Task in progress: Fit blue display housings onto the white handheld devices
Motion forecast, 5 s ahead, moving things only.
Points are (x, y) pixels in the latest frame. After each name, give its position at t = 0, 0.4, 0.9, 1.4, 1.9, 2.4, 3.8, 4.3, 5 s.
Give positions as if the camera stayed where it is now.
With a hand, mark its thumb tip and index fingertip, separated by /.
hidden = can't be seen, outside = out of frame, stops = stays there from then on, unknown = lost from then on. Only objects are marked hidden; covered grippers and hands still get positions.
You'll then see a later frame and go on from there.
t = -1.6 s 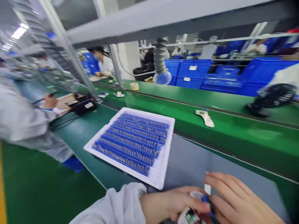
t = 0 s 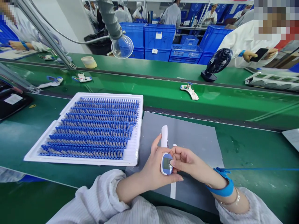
white handheld device with blue display: (165, 156) (182, 151) (287, 132) (287, 132) (287, 132) hidden hidden hidden hidden
white handheld device with blue display: (190, 91) (190, 91) (190, 91) (160, 124) (160, 160) (159, 162) (159, 177) (161, 175) (156, 174)
left hand: (183, 182)/(171, 154) (185, 191)/(171, 145) (179, 173)/(181, 164) (145, 135)/(166, 138) (152, 146)/(163, 146) (157, 142)/(165, 148) (172, 175)/(176, 164) (179, 184)/(178, 168) (170, 168)/(176, 161)
right hand: (172, 161)/(172, 161) (188, 156)/(186, 156) unknown

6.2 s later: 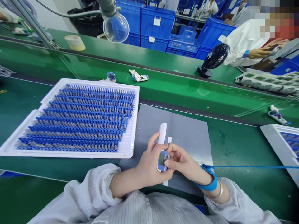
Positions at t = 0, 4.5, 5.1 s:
white handheld device with blue display: (108, 78) (158, 145) (154, 144)
right hand: (166, 161)/(170, 158) (165, 172)/(162, 157) (159, 164)/(161, 148)

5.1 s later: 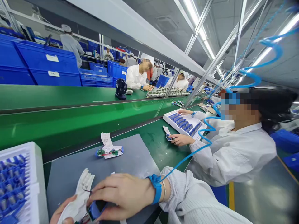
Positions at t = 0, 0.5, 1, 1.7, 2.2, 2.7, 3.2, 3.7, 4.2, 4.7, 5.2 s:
white handheld device with blue display: (82, 202) hidden outside outside outside outside outside outside (140, 146) (122, 156) (122, 156)
white handheld device with blue display: (109, 149) (109, 149) (109, 149) (109, 149) (109, 149) (109, 149) (109, 149) (109, 149) (109, 149) (98, 159) (80, 208)
right hand: (94, 222)/(89, 199) outside/(79, 220) (89, 214)/(85, 213) (95, 198)/(88, 202) (89, 201)/(101, 199) (98, 190)/(92, 191) (93, 207)/(97, 198) (85, 216)/(95, 201) (144, 143)/(146, 142) (105, 168)/(101, 162) (99, 209)/(97, 212)

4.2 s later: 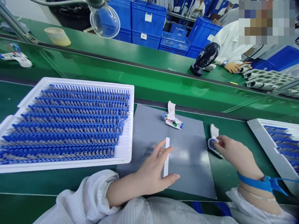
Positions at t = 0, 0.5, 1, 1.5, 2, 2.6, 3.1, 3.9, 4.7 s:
white handheld device with blue display: (214, 141) (256, 152) (256, 152) (256, 152) hidden hidden hidden hidden hidden
white handheld device with blue display: (172, 118) (164, 124) (154, 150) (159, 148) (166, 155) (162, 162) (162, 160) (160, 162) (160, 168)
left hand: (177, 177)/(173, 148) (168, 152)/(157, 134) (151, 143)/(160, 135) (165, 160)/(162, 143) (168, 174)/(172, 147) (156, 142)/(175, 153) (150, 136)/(178, 153) (157, 143)/(176, 152) (167, 173)/(174, 155)
right hand: (214, 140)/(215, 140) (168, 135)/(166, 128) (180, 168)/(176, 169) (172, 160)/(169, 143) (173, 165)/(167, 157) (177, 141)/(165, 146) (172, 138)/(163, 135) (171, 151)/(161, 144) (177, 169)/(172, 168)

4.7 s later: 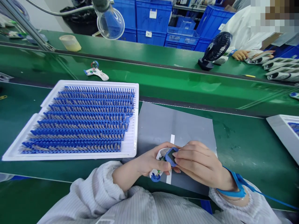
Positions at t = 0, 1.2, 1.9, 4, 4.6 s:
white handheld device with blue display: (164, 163) (164, 162) (169, 149) hidden hidden
white handheld device with blue display: (97, 72) (97, 72) (97, 72) (127, 61) (137, 130)
left hand: (171, 167)/(179, 151) (181, 166)/(178, 153) (181, 174)/(176, 144) (151, 124)/(161, 131) (159, 147)/(155, 122)
right hand: (180, 164)/(175, 163) (177, 152)/(178, 156) (183, 150)/(177, 144) (159, 84)/(158, 85) (162, 148)/(156, 139)

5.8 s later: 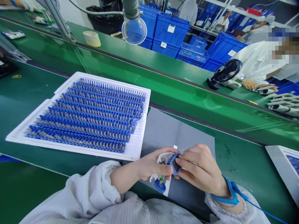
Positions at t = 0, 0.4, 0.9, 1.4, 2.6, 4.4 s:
white handheld device with blue display: (166, 169) (167, 168) (166, 163) (174, 153) (176, 157) (245, 146)
left hand: (174, 171)/(179, 156) (180, 173)/(180, 156) (175, 157)/(177, 150) (183, 183)/(173, 148) (163, 136)/(170, 143) unknown
right hand: (178, 168)/(176, 162) (184, 159)/(177, 157) (185, 162)/(183, 166) (178, 161)/(175, 155) (179, 152)/(175, 145) (225, 160)/(220, 154)

